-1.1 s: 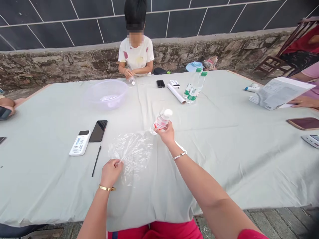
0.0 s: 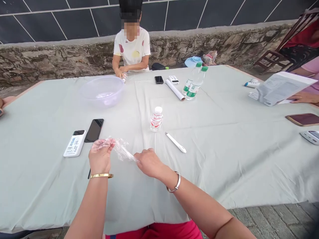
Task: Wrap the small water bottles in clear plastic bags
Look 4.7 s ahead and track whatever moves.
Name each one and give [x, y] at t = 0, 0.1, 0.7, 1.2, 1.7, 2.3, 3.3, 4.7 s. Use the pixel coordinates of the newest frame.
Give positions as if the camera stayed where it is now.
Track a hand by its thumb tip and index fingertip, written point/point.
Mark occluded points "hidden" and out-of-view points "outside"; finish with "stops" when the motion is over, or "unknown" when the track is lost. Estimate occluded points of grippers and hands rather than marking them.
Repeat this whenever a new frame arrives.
small water bottle with red label: [157, 119] [157, 119] [157, 119] [160, 108] [161, 91] [146, 74] stops
small water bottle with red label: hidden hidden hidden hidden hidden [136, 72] [136, 72] [133, 85]
clear plastic wrap: [118, 148] [118, 148] [127, 142] [129, 146] [135, 151] [137, 152] hidden hidden
left hand: [112, 141]/[108, 141] [116, 143]/[113, 142] [131, 136]/[128, 136] [132, 140]/[129, 139] [134, 148]/[134, 141] [138, 149]/[136, 146] unknown
right hand: [138, 163]/[138, 165] [139, 162]/[138, 165] [150, 143]/[151, 132] [154, 115]/[160, 112] [155, 94]/[162, 94] [149, 165]/[143, 164] [150, 162]/[149, 164] [133, 95]/[138, 93]

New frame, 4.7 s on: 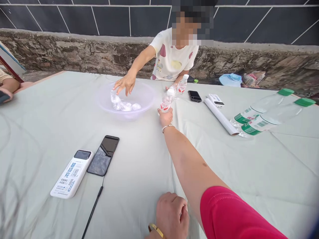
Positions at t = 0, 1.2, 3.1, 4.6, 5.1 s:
clear plastic wrap: [166, 103] outside outside outside hidden
left hand: [185, 204]/[192, 213] [166, 234]/[178, 229] outside/[171, 221] [157, 224]/[157, 232] [162, 228]/[159, 229]
right hand: [159, 111]/[166, 110] outside outside/[189, 224] outside outside

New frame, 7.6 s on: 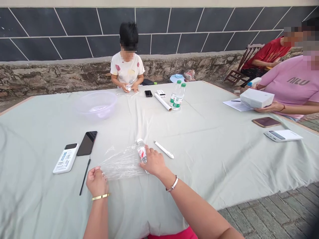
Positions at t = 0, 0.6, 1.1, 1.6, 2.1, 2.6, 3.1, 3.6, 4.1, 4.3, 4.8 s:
small water bottle with red label: [143, 153] [150, 141] [149, 134] [148, 132] [148, 132] [148, 132] [148, 132] [148, 132] [148, 133] [147, 127] [145, 106]
clear plastic wrap: [121, 164] [119, 164] [118, 154] [111, 184] [109, 175] [118, 174] [127, 165] [117, 164] [123, 168] [122, 165] [130, 167]
left hand: [99, 166]/[99, 168] [95, 169]/[92, 169] [110, 176]/[108, 168] [114, 192]/[109, 192] [101, 169]/[94, 163] [111, 170]/[111, 171] [125, 169]/[115, 157] [120, 160]/[115, 156] [124, 163]/[126, 162] [124, 159]/[126, 160] [131, 163]/[133, 165]
right hand: [142, 161]/[148, 145] [147, 149]/[151, 138] [147, 141]/[155, 130] unknown

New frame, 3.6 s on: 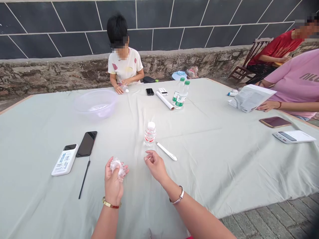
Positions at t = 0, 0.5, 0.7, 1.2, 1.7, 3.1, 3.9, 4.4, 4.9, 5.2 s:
small water bottle with red label: [150, 133] [149, 134] [148, 128] [146, 106] [144, 102] stops
clear plastic wrap: [117, 167] [123, 172] [122, 168] [130, 170] [109, 120] hidden hidden hidden hidden hidden
left hand: [120, 164]/[114, 158] [124, 166]/[126, 165] [124, 162]/[126, 162] [131, 166]/[134, 167] [110, 118]/[111, 117] [135, 167]/[140, 167] stops
right hand: [145, 159]/[145, 153] [145, 140]/[152, 132] [144, 135]/[151, 128] [143, 112]/[149, 107] [144, 110]/[151, 103] [142, 165]/[137, 163] stops

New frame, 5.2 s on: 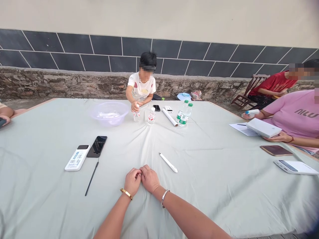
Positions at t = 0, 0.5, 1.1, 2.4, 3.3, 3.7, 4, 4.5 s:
small water bottle with red label: [137, 114] [137, 114] [137, 114] [136, 121] [137, 178] [140, 168] stops
clear plastic wrap: hidden [137, 114] [137, 114] [136, 123] [138, 184] [140, 172] stops
slim white utility knife: [168, 163] [168, 163] [168, 163] [168, 163] [168, 163] [160, 158] [154, 157] [160, 190]
left hand: [139, 174]/[142, 175] [139, 174]/[143, 175] [139, 173]/[143, 174] [140, 172]/[144, 171] [137, 171]/[145, 176] [141, 164]/[135, 162] [137, 162]/[131, 160] [131, 164]/[135, 165]
right hand: [144, 174]/[140, 173] [144, 174]/[140, 174] [145, 174]/[140, 172] [136, 130]/[140, 127] [151, 169]/[153, 178] [163, 159]/[162, 165] [158, 155]/[154, 156] [163, 190]/[158, 190]

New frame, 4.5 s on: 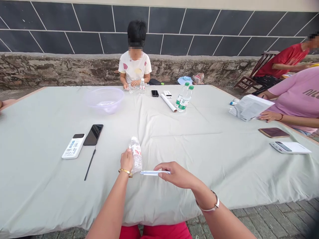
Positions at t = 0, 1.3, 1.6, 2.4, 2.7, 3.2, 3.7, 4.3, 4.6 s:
small water bottle with red label: [135, 155] [142, 155] [142, 154] [142, 155] [138, 154] [141, 157] [143, 157] stops
clear plastic wrap: [136, 158] [144, 160] [145, 161] [147, 164] [144, 162] [148, 166] [148, 164] stops
slim white utility knife: [156, 173] [169, 148] stops
left hand: [128, 150]/[133, 151] [135, 153]/[135, 160] [145, 156]/[134, 147] [143, 161]/[134, 149] [137, 159]/[130, 151] [142, 165]/[135, 153] [145, 167]/[137, 152] [142, 163]/[138, 153] [142, 164]/[137, 153]
right hand: [159, 173]/[154, 173] [149, 164]/[150, 168] [159, 161]/[161, 167] [143, 149]/[145, 150] [147, 147]/[148, 151] [144, 147]/[146, 146] [150, 148]/[150, 151] [152, 146]/[151, 148] [147, 147]/[146, 144]

